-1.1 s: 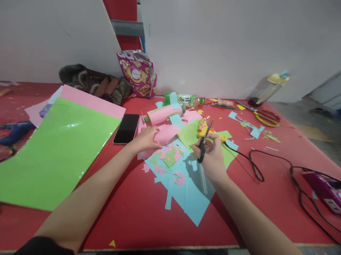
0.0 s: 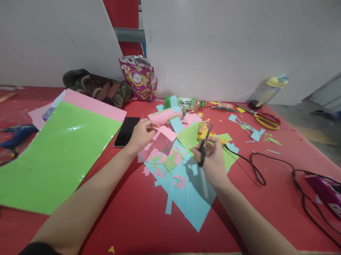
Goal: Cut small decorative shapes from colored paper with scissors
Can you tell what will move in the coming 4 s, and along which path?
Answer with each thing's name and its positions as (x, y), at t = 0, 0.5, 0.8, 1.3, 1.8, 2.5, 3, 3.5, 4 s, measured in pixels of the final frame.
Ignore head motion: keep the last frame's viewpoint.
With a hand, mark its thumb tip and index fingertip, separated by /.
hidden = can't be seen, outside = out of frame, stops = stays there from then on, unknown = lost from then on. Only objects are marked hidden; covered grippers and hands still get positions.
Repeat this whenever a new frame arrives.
black-handled scissors: (204, 147) (203, 148) (201, 148) (193, 154) (187, 159) (183, 154) (190, 149) (192, 146) (192, 146)
small pink paper sheet: (166, 132) (164, 128) (171, 127) (178, 143) (177, 136) (180, 134) stops
left hand: (156, 129)/(159, 128) (155, 122)/(155, 119) (162, 131)/(164, 132) (168, 147)/(176, 145) (172, 149)/(179, 141) (172, 150)/(179, 144) (174, 151)/(178, 140) (177, 155)/(179, 142) (179, 158)/(180, 143)
right hand: (192, 150)/(205, 141) (192, 150)/(203, 142) (191, 151)/(202, 143) (185, 157)/(193, 148) (182, 161)/(188, 152) (181, 155)/(183, 145) (183, 149)/(189, 142) (184, 147)/(192, 141) (185, 147)/(193, 140)

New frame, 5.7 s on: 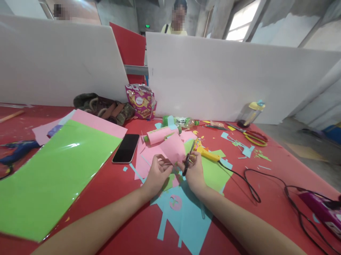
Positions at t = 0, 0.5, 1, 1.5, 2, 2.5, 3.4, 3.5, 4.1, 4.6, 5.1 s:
black-handled scissors: (188, 159) (187, 159) (181, 163) (172, 168) (173, 169) (173, 170) (170, 169) (170, 170) (168, 173) stops
small pink paper sheet: (174, 149) (169, 150) (159, 140) (159, 137) (161, 140) (161, 140) (164, 140) (164, 140) (164, 143) (166, 146) (166, 147)
left hand: (173, 165)/(166, 159) (177, 165)/(173, 169) (164, 149)/(163, 150) (167, 151)/(165, 152) (168, 154)/(166, 156) (168, 154)/(165, 157) (166, 155)/(165, 150) (165, 155)/(164, 149) (162, 160)/(161, 157) (163, 163)/(164, 156) (159, 164)/(161, 158)
right hand: (177, 162)/(189, 155) (176, 164)/(186, 156) (177, 164)/(179, 161) (170, 171)/(171, 167) (169, 171)/(170, 167) (168, 171)/(170, 167) (167, 173)/(170, 168) (166, 174)/(169, 169) (165, 178)/(168, 171) (166, 178)/(167, 171) (165, 180)/(166, 171)

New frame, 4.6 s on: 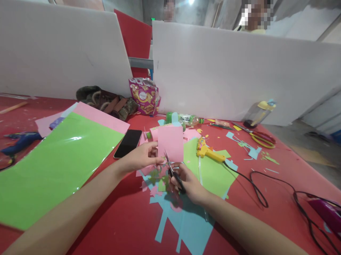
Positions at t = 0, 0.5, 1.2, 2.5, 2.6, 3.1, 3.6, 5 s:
black-handled scissors: (172, 171) (171, 172) (167, 182) (169, 183) (169, 184) (183, 159) (188, 164) (188, 169)
small pink paper sheet: (170, 144) (170, 145) (166, 159) (170, 161) (169, 161) (160, 151) stops
tiny pink and green paper cutout: hidden hidden hidden (151, 176) (150, 176) (160, 159) (175, 173) (179, 177)
left hand: (166, 161)/(168, 154) (162, 163)/(165, 156) (153, 176)/(148, 170) (155, 178)/(157, 175) (154, 178)/(154, 174) (162, 159)/(165, 142) (176, 174)/(178, 163) (177, 178)/(173, 186)
right hand: (169, 178)/(171, 170) (168, 180)/(169, 170) (166, 192)/(171, 184) (172, 190)/(179, 192) (172, 189)/(178, 190) (187, 161)/(182, 166) (176, 173)/(189, 164) (176, 178)/(189, 169)

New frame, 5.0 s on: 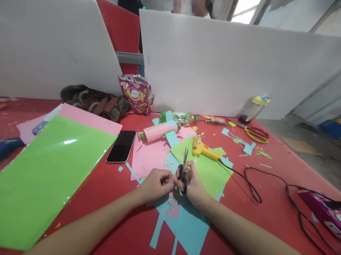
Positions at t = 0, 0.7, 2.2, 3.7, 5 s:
black-handled scissors: (183, 171) (185, 169) (171, 175) stops
tiny pink and green paper cutout: (174, 179) (174, 173) (166, 161) (167, 161) (165, 163)
left hand: (173, 180)/(169, 188) (175, 171)/(170, 181) (165, 159)/(159, 169) (166, 160)/(162, 170) (164, 163)/(158, 173)
right hand: (171, 181)/(185, 171) (174, 176)/(186, 168) (183, 190)/(175, 180) (183, 190)/(176, 180) (183, 193)/(177, 182)

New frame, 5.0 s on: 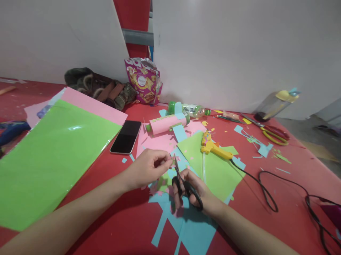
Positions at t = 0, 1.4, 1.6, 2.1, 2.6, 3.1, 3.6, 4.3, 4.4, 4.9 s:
tiny pink and green paper cutout: (173, 161) (170, 165) (170, 165) (170, 164) (174, 165) (174, 165) (177, 167) stops
left hand: (172, 161)/(164, 171) (170, 166)/(157, 172) (170, 165)/(156, 172) (171, 165)/(157, 174) (176, 164)/(168, 176) (176, 164)/(170, 175) (179, 164)/(173, 176) stops
right hand: (194, 200)/(185, 183) (194, 205)/(183, 186) (194, 205)/(184, 187) (193, 205)/(184, 188) (198, 204)/(185, 186) (197, 203)/(185, 185) (201, 198)/(185, 185) (202, 196)/(185, 186) (203, 195)/(185, 186) (205, 194)/(185, 185)

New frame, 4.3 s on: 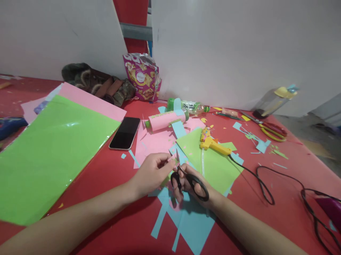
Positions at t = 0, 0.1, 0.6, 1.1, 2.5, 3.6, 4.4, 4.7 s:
right hand: (201, 188)/(184, 179) (201, 187)/(184, 179) (204, 186)/(185, 179) (203, 187)/(184, 179) (190, 190)/(182, 178) (189, 189)/(182, 178) (184, 188)/(182, 178) (184, 185)/(184, 175)

